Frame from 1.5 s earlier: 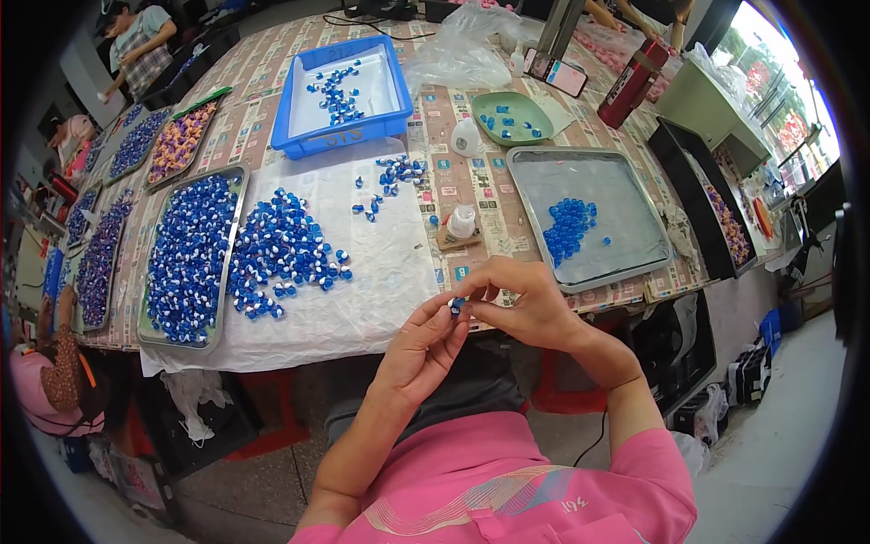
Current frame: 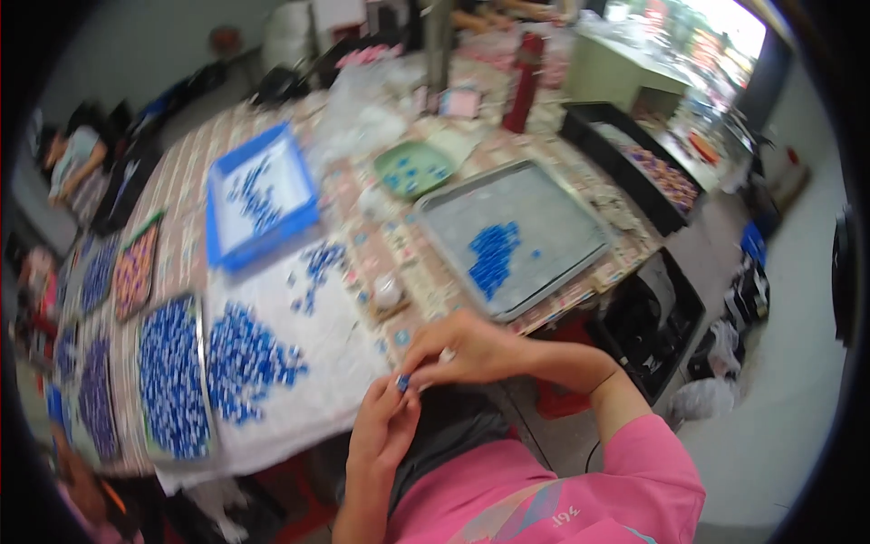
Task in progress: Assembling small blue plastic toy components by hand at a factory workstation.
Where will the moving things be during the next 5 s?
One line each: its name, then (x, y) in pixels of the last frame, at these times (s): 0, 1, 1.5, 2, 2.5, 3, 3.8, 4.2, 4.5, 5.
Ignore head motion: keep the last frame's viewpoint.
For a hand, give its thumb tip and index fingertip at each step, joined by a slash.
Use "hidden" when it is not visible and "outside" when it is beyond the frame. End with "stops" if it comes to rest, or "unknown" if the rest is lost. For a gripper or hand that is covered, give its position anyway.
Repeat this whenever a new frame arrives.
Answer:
blue-and-white toy piece: (402, 384) (434, 407) (422, 389) (414, 395) (410, 396) (403, 396) (374, 388) (359, 384) hidden hidden
left hand: (390, 384)/(398, 377) (416, 401)/(425, 395) (404, 389)/(416, 387) (396, 395)/(408, 391) (402, 401)/(404, 385) (405, 405)/(397, 385) unknown
right hand: (421, 382)/(409, 372) (456, 410)/(443, 397) (439, 391)/(425, 381) (426, 398)/(412, 386) (425, 397)/(411, 385) (426, 394)/(416, 384) (429, 400)/(417, 393) (430, 396)/(421, 390) (446, 389)/(438, 382) (564, 254)/(561, 239)

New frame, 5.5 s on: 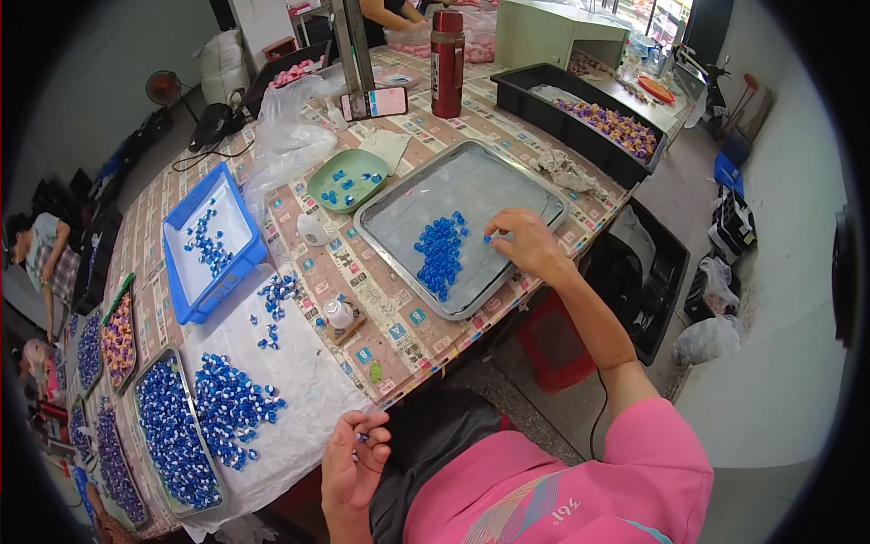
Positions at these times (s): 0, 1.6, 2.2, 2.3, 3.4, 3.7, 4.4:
translucent blue bead: (487, 239) (365, 341) (312, 306) (312, 306) (356, 399) (361, 399) hidden
blue-and-white toy piece: hidden (338, 417) (320, 426) (320, 426) (318, 422) (325, 423) (271, 417)
left hand: (341, 426)/(358, 418) (327, 422)/(332, 402) (310, 431)/(316, 415) (309, 431)/(315, 415) (313, 426)/(319, 411) (318, 423)/(327, 412) (269, 422)/(267, 413)
right hand: (498, 243)/(493, 233) (346, 363)/(337, 356) (287, 329)/(279, 323) (286, 329)/(278, 323) (328, 420)/(316, 415) (335, 420)/(322, 419) (441, 244)/(432, 237)

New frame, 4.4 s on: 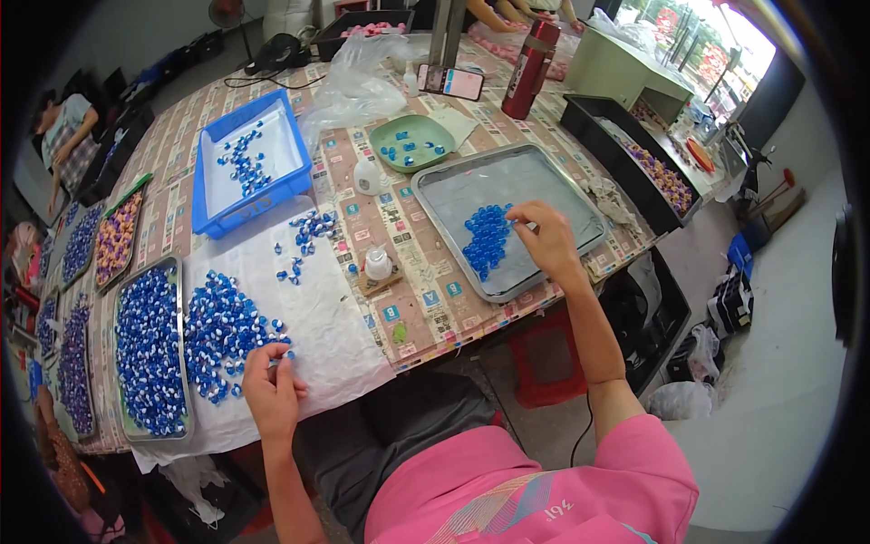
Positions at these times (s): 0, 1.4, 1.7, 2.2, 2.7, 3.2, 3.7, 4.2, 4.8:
translucent blue bead: hidden (403, 304) (366, 298) (339, 268) (333, 284) (347, 369) (354, 380) hidden hidden
blue-and-white toy piece: hidden (367, 383) (339, 384) (329, 383) (329, 381) (342, 372) (352, 380) (345, 378) hidden
left hand: (285, 359)/(286, 350) (359, 389)/(363, 369) (327, 387)/(333, 364) (314, 386)/(324, 369) (321, 385)/(322, 364) (334, 375)/(336, 361) (345, 381)/(349, 369) (334, 376)/(334, 366) (296, 301)/(263, 265)
right hand: (516, 227)/(509, 218) (411, 311)/(403, 298) (374, 302)/(366, 292) (346, 269)/(338, 258) (346, 282)/(334, 274) (361, 373)/(348, 365) (370, 380)/(359, 376) (363, 382)/(349, 373) (423, 370)/(407, 361)

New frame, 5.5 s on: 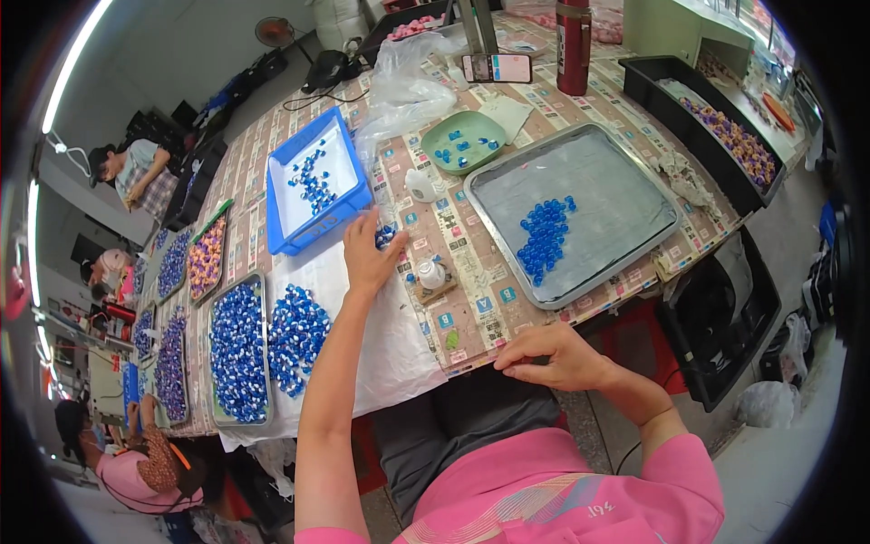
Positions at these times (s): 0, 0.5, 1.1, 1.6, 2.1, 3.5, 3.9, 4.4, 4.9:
small white squeeze bottle: (420, 185) (420, 185) (420, 185) (420, 185) (420, 185) (406, 177) (402, 167) (428, 220) (416, 254)
handful of blue-and-white pieces: (383, 237) hidden hidden (326, 266) (347, 281) (370, 338) (376, 350) (378, 365) (374, 369)
left hand: (402, 236)/(369, 210) (398, 224)/(393, 224) (386, 215)/(377, 228) (301, 227)/(301, 235) (300, 257)/(301, 241) (299, 297)/(313, 280) (307, 310)/(324, 296) (305, 332)/(322, 316) (299, 344)/(317, 327)
right hand: (513, 374)/(501, 363) (527, 359)/(516, 347) (520, 349)/(511, 337) (458, 291)/(450, 281) (366, 211)/(360, 210) (363, 183)/(367, 171) (334, 171)/(339, 154) (359, 238)/(358, 207) (369, 267)/(349, 244)

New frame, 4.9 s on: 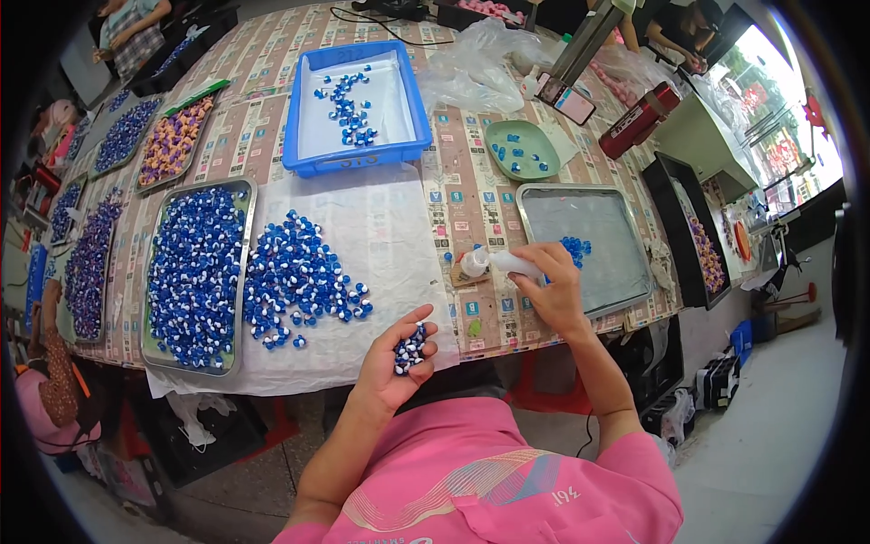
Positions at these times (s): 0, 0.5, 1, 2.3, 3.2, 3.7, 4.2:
small white squeeze bottle: (514, 264) (506, 257) (501, 254) (504, 255) (484, 190) (472, 187) (472, 187)
handful of blue-and-white pieces: (409, 348) (403, 349) (403, 349) (405, 351) (452, 361) (465, 355) (462, 347)
left hand: (413, 327)/(427, 309) (405, 324)/(420, 311) (404, 325)/(419, 311) (407, 325)/(421, 313) (456, 339)/(465, 323) (468, 332)/(475, 317) (463, 319)/(470, 311)
right hand: (521, 276)/(521, 252) (514, 268)/(507, 247) (513, 264)/(500, 248) (518, 266)/(508, 247) (510, 202)/(514, 183) (540, 210)/(551, 182) (620, 266)/(621, 259)

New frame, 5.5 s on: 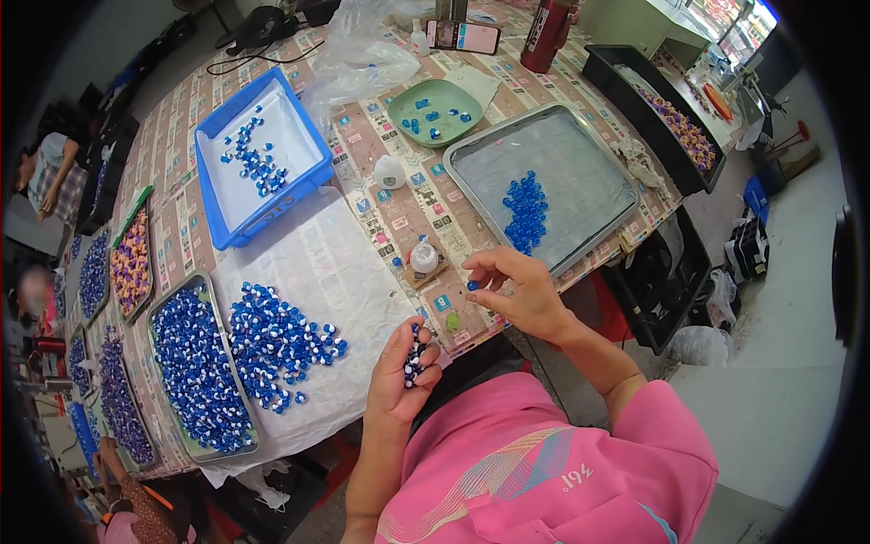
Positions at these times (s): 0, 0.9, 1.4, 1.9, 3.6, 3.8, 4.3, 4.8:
handful of blue-and-white pieces: (415, 359) (404, 361) (389, 369) (386, 366) (382, 346) (319, 352) (345, 357) (413, 360)
translucent blue bead: (472, 286) (450, 290) (417, 262) (398, 262) hidden hidden hidden hidden
blue-and-white toy piece: (416, 329) (407, 323) (399, 333) (393, 329) (404, 321) (321, 314) hidden hidden
left hand: (403, 328)/(419, 319) (395, 324)/(410, 314) (385, 333)/(395, 320) (381, 331)/(392, 318) (389, 323)/(397, 316) (315, 317)/(318, 307) (324, 325)/(350, 304) (406, 326)/(420, 314)
right hand: (474, 296)/(470, 271) (461, 299)/(453, 285) (428, 263)/(420, 252) (410, 261)/(403, 252) (446, 315)/(440, 300) (516, 210)/(512, 197) (517, 207)/(511, 193) (491, 259)/(479, 241)

